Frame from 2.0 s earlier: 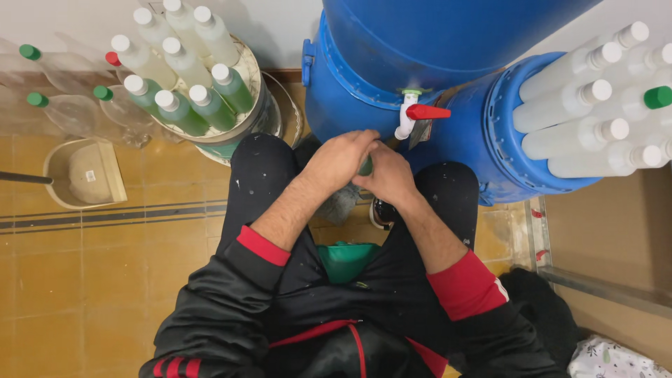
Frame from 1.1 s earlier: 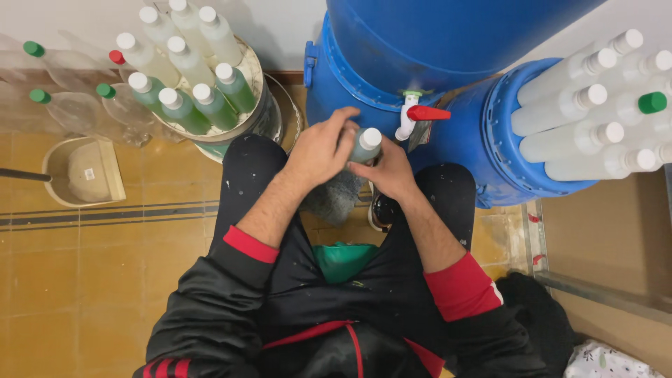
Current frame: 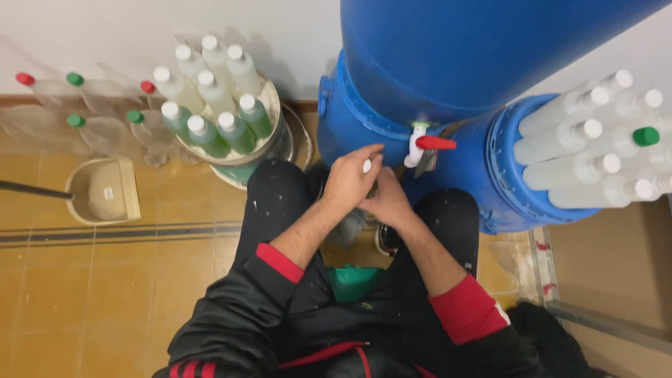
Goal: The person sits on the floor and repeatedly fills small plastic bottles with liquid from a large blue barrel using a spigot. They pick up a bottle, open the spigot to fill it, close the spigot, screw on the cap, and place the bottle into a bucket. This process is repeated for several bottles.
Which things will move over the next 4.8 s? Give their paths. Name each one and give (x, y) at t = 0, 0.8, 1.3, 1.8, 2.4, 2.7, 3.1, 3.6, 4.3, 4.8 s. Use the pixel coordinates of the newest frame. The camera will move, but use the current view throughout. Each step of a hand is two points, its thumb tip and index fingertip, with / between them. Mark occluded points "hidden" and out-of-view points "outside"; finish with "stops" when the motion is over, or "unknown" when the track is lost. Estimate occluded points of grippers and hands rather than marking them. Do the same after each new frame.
plastic bottle of green liquid: (371, 187) (370, 178) (368, 192) (365, 178) (357, 155) (297, 87) (276, 92) (268, 100) (263, 97) (263, 94)
white screw cap: (368, 166) (363, 161) (365, 167) (354, 162) (335, 131) (285, 66) hidden hidden (253, 76) (253, 77)
left hand: (383, 156)/(388, 145) (384, 157)/(375, 145) (384, 160)/(386, 160) (374, 163)/(353, 162) (356, 134)/(334, 136) (302, 69)/(281, 68) (277, 67)/(260, 68) (269, 77)/(254, 75) (264, 79)/(244, 76) (246, 56)/(231, 53)
right hand: (344, 196)/(361, 176) (348, 191)/(363, 168) (349, 201)/(358, 181) (351, 192)/(362, 171) (350, 168)/(369, 144) (347, 178)/(352, 165) (346, 181)/(348, 166) (344, 181)/(347, 167) (336, 192)/(337, 175) (332, 194)/(332, 175)

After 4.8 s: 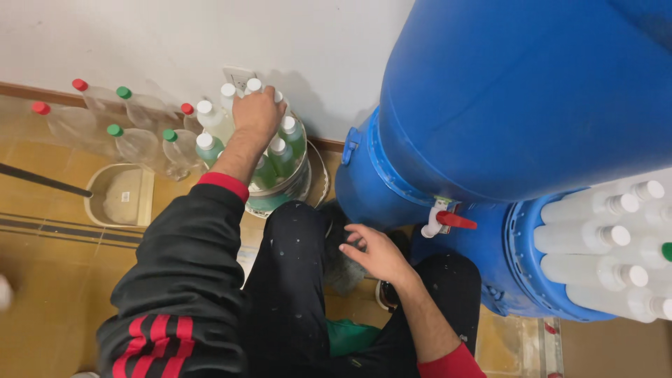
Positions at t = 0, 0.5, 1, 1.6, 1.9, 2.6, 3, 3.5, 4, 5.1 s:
translucent plastic bottle: (282, 107) (287, 99) (355, 247) (387, 273) (387, 257) (387, 248) (399, 251) (399, 249) (402, 250) (415, 242)
white screw cap: (277, 96) (282, 91) (352, 228) (391, 245) (399, 227) (375, 219) (389, 238) hidden hidden (396, 226)
left hand: (285, 102)/(272, 97) (290, 98)/(272, 93) (365, 221)/(352, 211) (414, 246)/(406, 247) (411, 228)/(405, 216) (387, 216)/(382, 202) (418, 242)/(396, 220) (416, 256)/(394, 230) (416, 261)/(395, 234) (427, 252)/(410, 225)
right hand: (344, 248)/(347, 228) (338, 251)/(342, 231) (348, 247)/(364, 207) (365, 264)/(372, 242) (358, 241)/(376, 225) (363, 249)/(382, 232) (387, 230)/(401, 221) (429, 242)/(444, 217) (431, 218)/(428, 220) (446, 221)/(469, 214)

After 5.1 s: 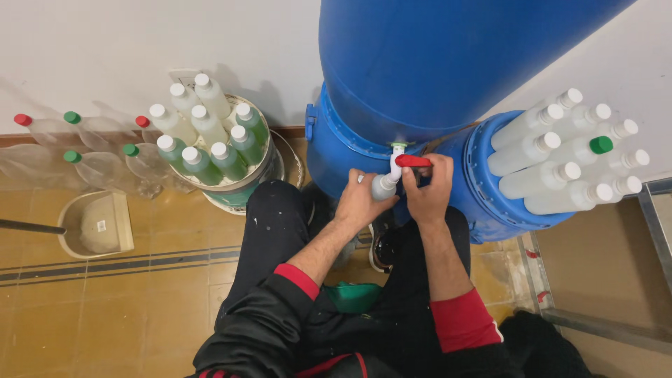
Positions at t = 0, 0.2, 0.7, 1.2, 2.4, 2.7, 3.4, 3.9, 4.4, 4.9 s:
left hand: (396, 199)/(377, 180) (397, 203)/(380, 181) (397, 199)/(377, 177) (397, 199)/(378, 178) (391, 204)/(376, 183) (388, 203)/(372, 184) (384, 204)/(367, 184) stops
right hand: (405, 165)/(424, 154) (404, 165)/(421, 160) (402, 169)/(419, 174) (393, 170)/(409, 194) (396, 192)/(390, 194) (391, 192)/(385, 191) (388, 192)/(384, 189) (385, 192)/(385, 195) stops

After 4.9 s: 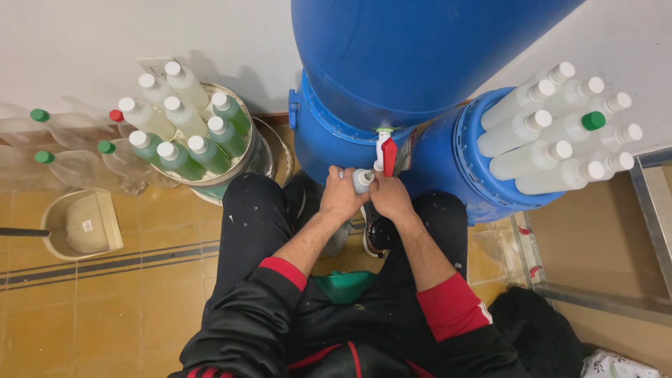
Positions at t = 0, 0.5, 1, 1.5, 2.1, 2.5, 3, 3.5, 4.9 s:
right hand: (372, 180)/(372, 183) (372, 180)/(372, 181) (373, 179)/(371, 178) (368, 184)/(374, 171) (366, 182)/(377, 171) (366, 185)/(372, 166) (364, 184)/(375, 170) (367, 185)/(374, 167) (366, 180)/(380, 175)

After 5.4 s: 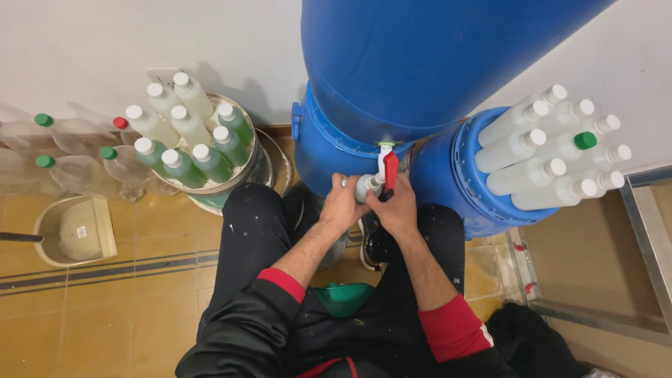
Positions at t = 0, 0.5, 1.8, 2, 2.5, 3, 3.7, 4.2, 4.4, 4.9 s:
right hand: (367, 193)/(380, 190) (369, 191)/(382, 188) (376, 180)/(383, 175) (374, 177)/(383, 176) (382, 176)/(386, 180) (393, 176)/(388, 190) (407, 181)/(389, 195) (404, 181)/(385, 195) stops

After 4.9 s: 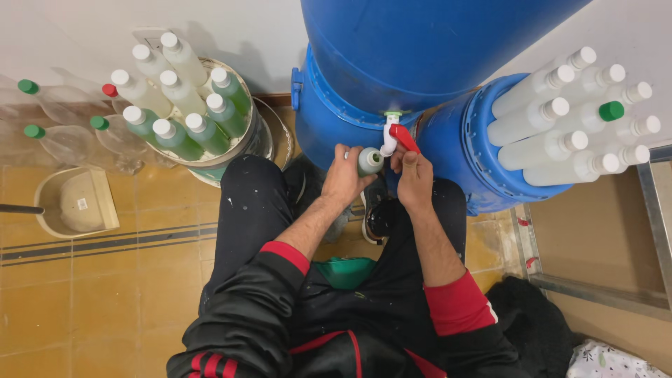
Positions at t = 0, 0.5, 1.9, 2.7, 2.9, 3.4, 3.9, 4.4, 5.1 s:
translucent plastic bottle: (369, 163) (369, 163) (372, 164) (362, 174) (364, 173) (358, 174) (353, 182) stops
white screw cap: (346, 155) (347, 155) (350, 156) (337, 161) (338, 160) (323, 163) (356, 173) (353, 164) (354, 165)
left hand: (375, 178)/(362, 152) (376, 178)/(363, 152) (380, 177)/(367, 151) (372, 187)/(358, 158) (361, 185)/(359, 156) (329, 175)/(334, 148) (365, 175)/(374, 158) (358, 174)/(363, 149) (360, 172)/(358, 150)
right hand: (414, 148)/(388, 165) (414, 148)/(387, 165) (435, 139)/(393, 154) (353, 195)/(364, 153) (352, 187)/(360, 152) (346, 181)/(352, 153) (344, 188)/(354, 181) (340, 189)/(357, 186) (340, 179)/(356, 183)

